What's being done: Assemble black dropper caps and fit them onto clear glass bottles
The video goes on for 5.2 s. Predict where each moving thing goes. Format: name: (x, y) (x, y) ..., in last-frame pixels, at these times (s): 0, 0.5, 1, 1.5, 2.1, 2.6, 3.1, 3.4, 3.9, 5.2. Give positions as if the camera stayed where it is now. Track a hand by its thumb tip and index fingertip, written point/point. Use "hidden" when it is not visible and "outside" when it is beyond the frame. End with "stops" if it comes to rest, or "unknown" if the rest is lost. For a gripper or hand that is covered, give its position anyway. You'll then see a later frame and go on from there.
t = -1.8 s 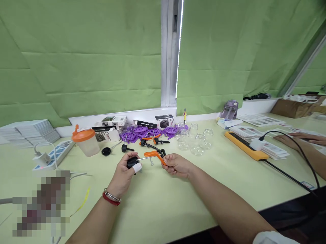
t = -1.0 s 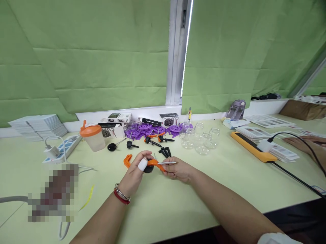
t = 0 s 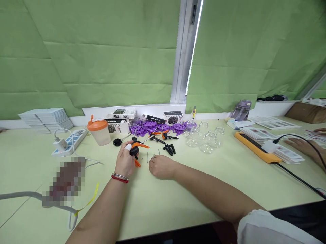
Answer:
black cap with metal rod: (134, 151) (134, 151) (135, 151) (140, 153) (154, 161) (154, 161) (154, 161) (152, 157) (152, 159) (149, 163)
orange plastic lever: (139, 145) (139, 145) (139, 145) (144, 147) (160, 157) (161, 157) (157, 157) (153, 153) (147, 158) hidden
small metal pin: (148, 158) (148, 158) (148, 159) (149, 147) (154, 146) (152, 151) hidden hidden hidden hidden
left hand: (132, 144)/(132, 142) (132, 145)/(133, 142) (133, 144)/(134, 142) (138, 145)/(140, 143) (154, 152)/(159, 153) (154, 152)/(156, 154) (153, 153)/(155, 154) (150, 151)/(153, 150) (149, 148)/(152, 151) (152, 150)/(152, 158)
right hand: (153, 169)/(154, 169) (152, 168)/(153, 169) (150, 168)/(152, 169) (152, 150)/(148, 152) (154, 142)/(154, 141) (152, 150)/(151, 148) (152, 153)/(148, 154) (150, 162)/(147, 154) (151, 162)/(146, 159) (146, 162)/(149, 161)

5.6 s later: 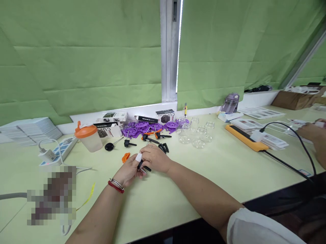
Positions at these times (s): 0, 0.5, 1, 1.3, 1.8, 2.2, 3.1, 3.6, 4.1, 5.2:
black cap with metal rod: (141, 165) (136, 160) (133, 159) (133, 158) (134, 158) (134, 156) (135, 156) (135, 156) (135, 156) (137, 147)
orange plastic lever: hidden (140, 148) (137, 146) (137, 145) (139, 147) (138, 147) (138, 149) (138, 148) (138, 148) (135, 152)
black plastic lever arm: (161, 148) (164, 145) (161, 142) (149, 161) (147, 161) stops
left hand: (144, 155)/(144, 158) (138, 149)/(137, 154) (134, 148)/(135, 153) (133, 146)/(135, 153) (136, 147)/(136, 154) (143, 161)/(138, 154) (144, 161)/(140, 154) (144, 161)/(139, 154) (142, 159)/(137, 150) (152, 169)/(135, 138)
right hand: (139, 165)/(142, 162) (166, 147)/(168, 146) (163, 147)/(162, 146) (154, 163)/(152, 163) (153, 164)/(151, 165) (154, 163)/(151, 165) (154, 161)/(151, 163) (154, 161)/(150, 163) (153, 162)/(150, 164) (146, 161)/(146, 163)

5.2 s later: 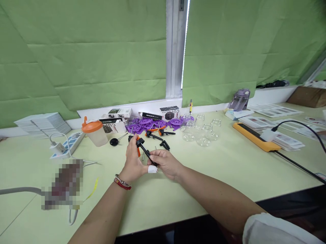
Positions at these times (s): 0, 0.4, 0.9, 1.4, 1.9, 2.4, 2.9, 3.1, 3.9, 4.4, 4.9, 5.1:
black cap with metal rod: (140, 142) (142, 143) (142, 144) (143, 146) (136, 145) (132, 151) (127, 152) (127, 151) (127, 152) (146, 168) (152, 172) (153, 172)
orange plastic lever: (138, 148) hidden hidden hidden (134, 157) (125, 163) (121, 163) (121, 162) (121, 163) (136, 177) (140, 178) (141, 178)
black plastic lever arm: (149, 155) (149, 156) (149, 157) (150, 158) (142, 156) (127, 152) (121, 150) (121, 149) (121, 149) (142, 160) (150, 165) (151, 165)
small metal pin: hidden hidden hidden hidden hidden (142, 156) hidden hidden hidden (153, 149) (152, 160) (153, 161)
left hand: (155, 165)/(138, 134) (156, 166)/(140, 134) (156, 166)/(142, 135) (156, 164)/(144, 138) (148, 163)/(135, 137) (127, 147)/(131, 140) (119, 144)/(126, 141) (119, 144)/(127, 141) (119, 143)/(128, 142) (144, 150)/(151, 156) (152, 158)/(158, 164) (153, 158)/(158, 163)
right hand: (149, 156)/(148, 158) (148, 157)/(149, 160) (148, 157)/(150, 162) (148, 155)/(149, 161) (151, 151)/(149, 154) (163, 146)/(161, 144) (138, 156)/(139, 157) (139, 156)/(138, 157) (139, 156)/(137, 158) (153, 154)/(154, 152) (152, 165)/(151, 162) (154, 167)/(153, 164)

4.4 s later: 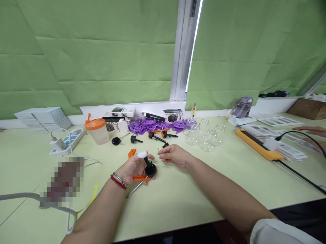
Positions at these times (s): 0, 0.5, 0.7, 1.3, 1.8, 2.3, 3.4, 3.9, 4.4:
black cap with metal rod: (151, 170) (157, 175) stops
black plastic lever arm: (147, 161) (154, 167) stops
small metal pin: (158, 151) (158, 163) (159, 163) hidden hidden hidden hidden hidden hidden
left hand: (149, 151)/(156, 158) (158, 160)/(163, 166) (159, 160)/(162, 166) (161, 162)/(164, 163) stops
right hand: (157, 156)/(158, 154) (158, 167)/(156, 164) (159, 169)/(158, 166) (160, 173)/(158, 167) stops

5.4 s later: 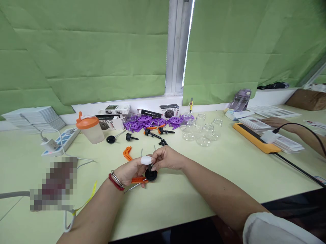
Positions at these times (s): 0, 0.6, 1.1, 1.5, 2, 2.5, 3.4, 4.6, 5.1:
left hand: (154, 160)/(159, 162) (153, 161)/(159, 162) (154, 160)/(160, 162) (154, 160)/(159, 162) (154, 159)/(160, 162) (153, 160)/(159, 163) (152, 159)/(159, 162) (152, 158)/(159, 165) (151, 153)/(159, 162)

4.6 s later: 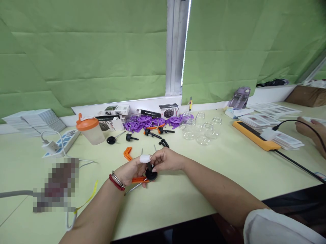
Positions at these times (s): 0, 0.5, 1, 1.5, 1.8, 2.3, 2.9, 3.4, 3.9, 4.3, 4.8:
black cap with metal rod: (151, 174) (151, 174) (148, 151) (143, 141) (139, 149) (139, 149) (136, 134) stops
orange plastic lever: (140, 180) (140, 180) (145, 165) (145, 135) (140, 141) (140, 141) (142, 128) stops
black plastic lever arm: (149, 166) (148, 165) (139, 150) (152, 150) (150, 152) (149, 152) (142, 135) (143, 137) stops
black cap with metal rod: (129, 138) (129, 138) (129, 138) (129, 138) (129, 138) (129, 138) (129, 138) (129, 138) (119, 140) (117, 142) (117, 150)
left hand: (152, 158)/(159, 164) (151, 153)/(159, 161) (133, 146)/(149, 141) (149, 156)/(136, 137) (146, 146)/(144, 149) (146, 147)/(143, 149) (117, 146)/(113, 145) (118, 146)/(114, 145) (116, 147)/(111, 146) (112, 147)/(109, 146) unknown
right hand: (153, 175)/(151, 167) (152, 172)/(150, 166) (152, 151)/(153, 161) (152, 157)/(157, 162) (154, 156)/(154, 157) (153, 155)/(153, 155) (144, 137)/(147, 138) (146, 141)/(149, 137) (122, 142)/(119, 131) (114, 144)/(113, 143) (116, 154)/(109, 152)

